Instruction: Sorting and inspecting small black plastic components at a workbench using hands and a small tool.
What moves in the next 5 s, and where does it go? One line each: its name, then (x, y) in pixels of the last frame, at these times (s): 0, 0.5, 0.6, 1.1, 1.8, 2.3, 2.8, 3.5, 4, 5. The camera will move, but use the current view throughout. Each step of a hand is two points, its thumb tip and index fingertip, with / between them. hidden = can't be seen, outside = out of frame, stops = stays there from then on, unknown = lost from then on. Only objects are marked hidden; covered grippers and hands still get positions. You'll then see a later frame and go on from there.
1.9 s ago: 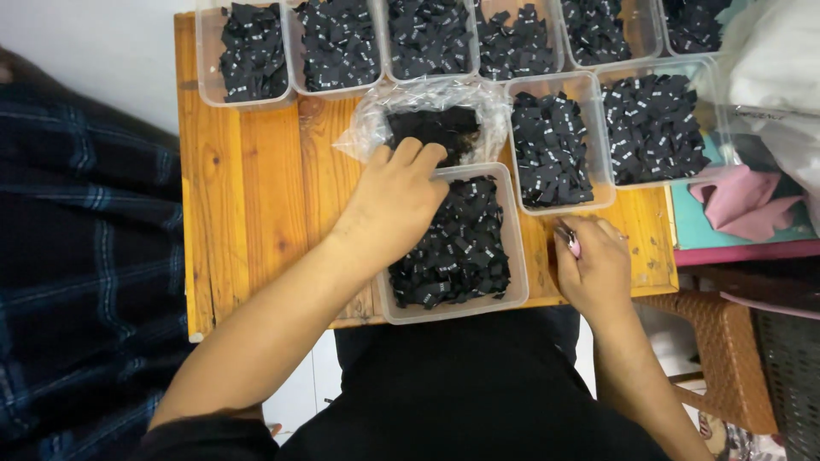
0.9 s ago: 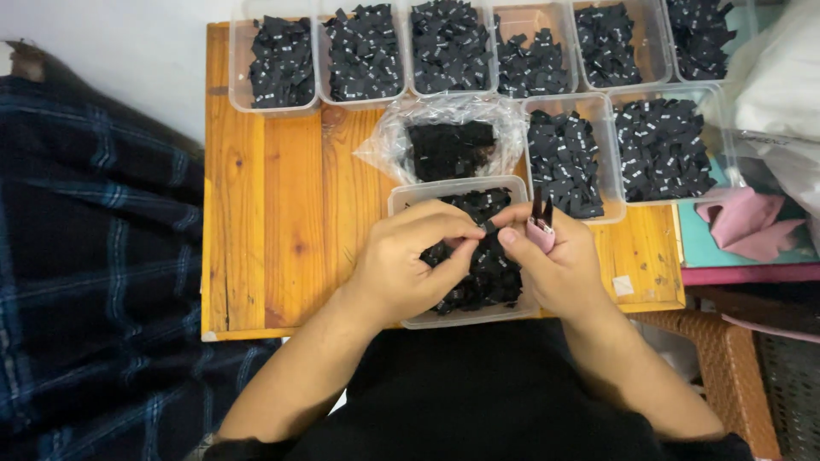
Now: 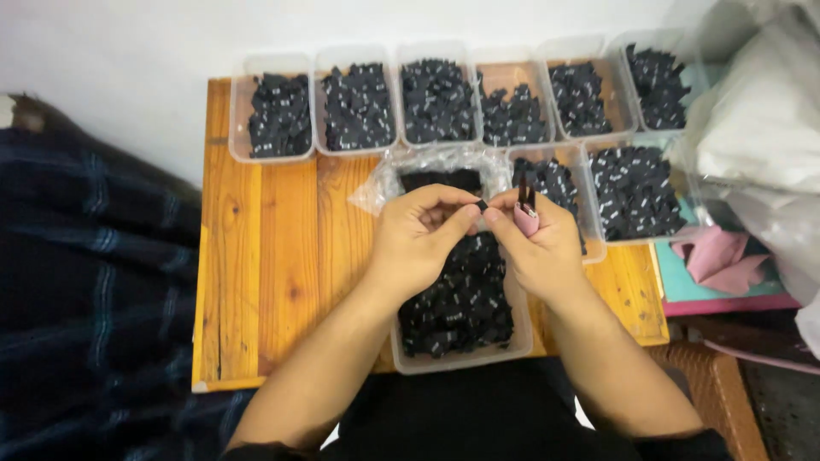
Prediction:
pink-handled thread snips: (527, 213) (524, 175) (521, 188) (479, 194) (474, 201) (475, 201) (473, 201) (474, 198) (473, 201) (474, 194)
small black label piece: (482, 206) (454, 176) stops
left hand: (475, 211)/(478, 201) (452, 182)/(454, 172) (453, 179)/(456, 170) (453, 181)/(458, 183) (449, 181)/(454, 180) (451, 180)/(455, 179) (450, 179)/(453, 180) (444, 173)/(447, 176) (447, 177)/(451, 182) (449, 179)/(452, 179)
right hand: (487, 209)/(488, 206) (533, 184)/(493, 177) (530, 192)/(492, 182) (484, 199)/(474, 206) (478, 206)/(469, 216) (478, 207)/(469, 217) (477, 205)/(470, 218) (483, 205)/(473, 220) (477, 205)/(470, 219) (484, 201)/(471, 216)

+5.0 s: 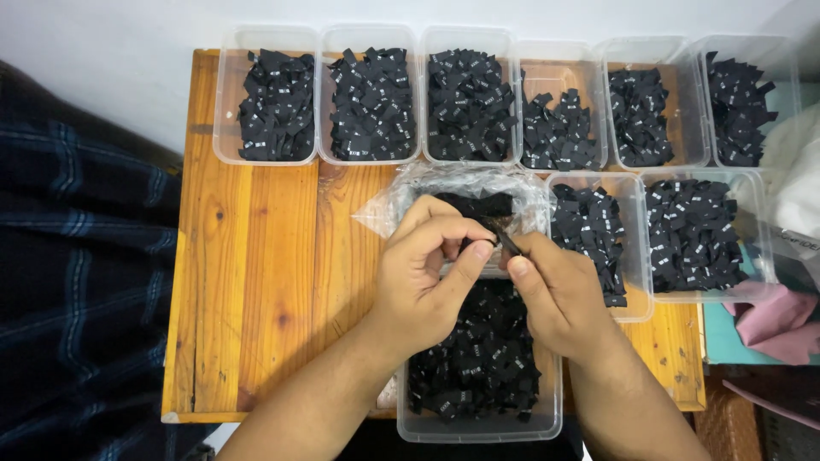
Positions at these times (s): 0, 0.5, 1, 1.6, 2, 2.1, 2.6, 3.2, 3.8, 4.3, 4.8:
pink-handled thread snips: (507, 242) (539, 267) (547, 272) (548, 272) (553, 271) (557, 267) (553, 266) (552, 263) (556, 262) (555, 258) (516, 248)
small black label piece: (491, 242) (504, 260) (514, 278) (501, 253) (500, 258) (502, 261) (504, 256) (509, 254) (512, 257) (507, 252) (486, 247)
left hand: (485, 241)/(489, 240) (501, 258)/(500, 255) (513, 276)/(511, 274) (497, 255)/(506, 239) (492, 254)/(507, 245) (492, 254)/(509, 248) (496, 253)/(497, 247) (504, 255)/(505, 249) (506, 253)/(508, 253) (502, 253)/(501, 251) (477, 241)/(486, 242)
right hand: (521, 255)/(501, 267) (498, 266)/(508, 254) (503, 271)/(513, 246) (509, 267)/(515, 258) (518, 260)/(519, 256) (523, 259)/(522, 250) (522, 264)/(521, 252) (520, 257)/(521, 252) (524, 255)/(524, 255) (522, 255)/(523, 246) (504, 263)/(500, 237)

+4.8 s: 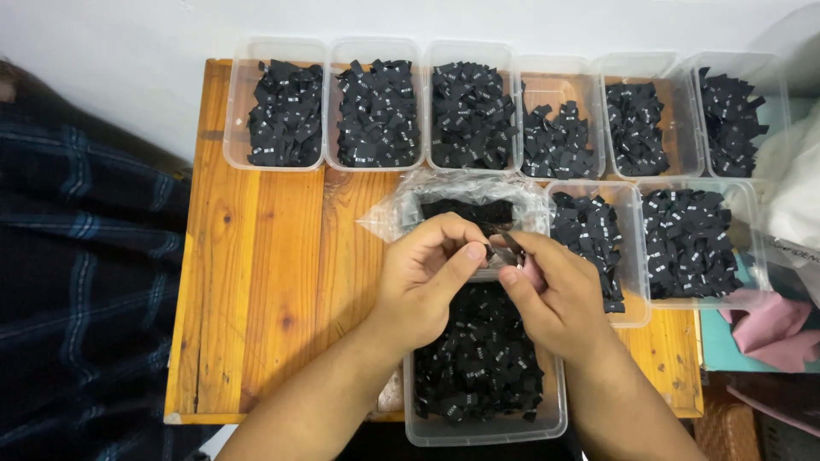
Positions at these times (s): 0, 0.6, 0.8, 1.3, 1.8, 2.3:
small black label piece: (488, 250) (488, 250) (491, 255) (493, 254) (473, 236) (477, 229)
left hand: (479, 243)/(488, 245) (483, 243)/(489, 246) (490, 250)/(494, 255) (491, 250)/(494, 256) (480, 239)/(486, 225) (471, 235)/(471, 225)
right hand: (505, 266)/(501, 241) (511, 269)/(501, 251) (513, 270)/(501, 251) (513, 265)/(498, 251) (521, 253)/(496, 244) (510, 266)/(502, 247)

